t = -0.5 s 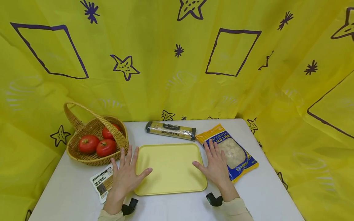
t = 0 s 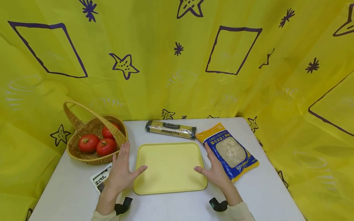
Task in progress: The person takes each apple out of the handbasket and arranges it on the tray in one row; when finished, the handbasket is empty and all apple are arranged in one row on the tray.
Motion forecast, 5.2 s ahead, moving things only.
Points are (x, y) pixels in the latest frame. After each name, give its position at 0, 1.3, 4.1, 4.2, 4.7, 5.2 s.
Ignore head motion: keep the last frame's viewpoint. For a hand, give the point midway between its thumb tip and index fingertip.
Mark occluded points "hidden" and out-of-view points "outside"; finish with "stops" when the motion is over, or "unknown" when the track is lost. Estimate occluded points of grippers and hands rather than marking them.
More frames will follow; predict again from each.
red apple: (110, 131) (110, 131) (110, 127) (108, 127) (98, 129) (91, 140)
left hand: (139, 155) (97, 132) (112, 128) (110, 126) (102, 125) (93, 134)
right hand: (203, 156) (206, 180) stops

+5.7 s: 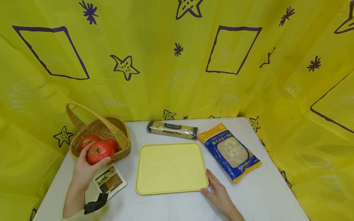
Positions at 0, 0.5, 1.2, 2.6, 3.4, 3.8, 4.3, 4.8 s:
red apple: (101, 154) (118, 158) (166, 169) (193, 158) (197, 159) stops
left hand: (103, 150) (122, 155) (172, 168) (198, 156) (202, 157) (201, 159) (201, 158) (195, 149)

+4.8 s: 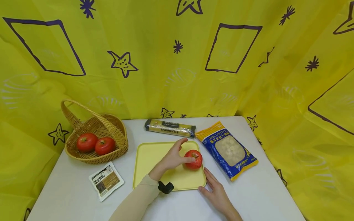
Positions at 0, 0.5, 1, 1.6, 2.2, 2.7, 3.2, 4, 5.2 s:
left hand: (193, 148) (185, 140) (169, 137) (142, 136) (118, 138) (98, 137) (81, 131) (86, 131) (93, 140)

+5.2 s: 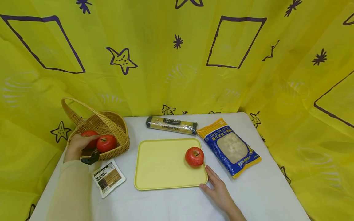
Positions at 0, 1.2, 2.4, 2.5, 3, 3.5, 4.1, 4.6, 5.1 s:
red apple: (89, 139) (83, 132) (88, 140) (91, 140) (118, 142) (147, 143) (168, 151) (175, 155) (175, 156)
left hand: (94, 138) (84, 127) (89, 134) (93, 134) (123, 138) (152, 141) (173, 149) (179, 154) (180, 155)

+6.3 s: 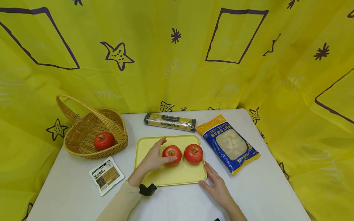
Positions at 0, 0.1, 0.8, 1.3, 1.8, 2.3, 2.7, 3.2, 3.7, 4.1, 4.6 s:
left hand: (173, 148) (171, 147) (129, 143) (103, 139) (91, 130) (95, 129) (101, 129) (108, 135) (108, 136) (111, 140) (108, 136)

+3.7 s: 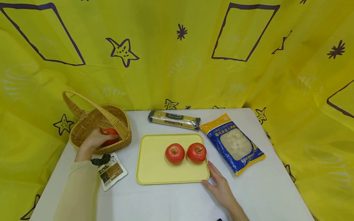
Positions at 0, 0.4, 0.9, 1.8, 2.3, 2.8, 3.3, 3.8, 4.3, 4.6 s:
red apple: (109, 136) (110, 137) (108, 135) (98, 137) (102, 143) (121, 148) (140, 151) (147, 153) (151, 152) (152, 152)
left hand: (112, 132) (115, 136) (112, 133) (101, 133) (106, 140) (126, 145) (147, 149) (153, 151) (156, 149) (158, 150)

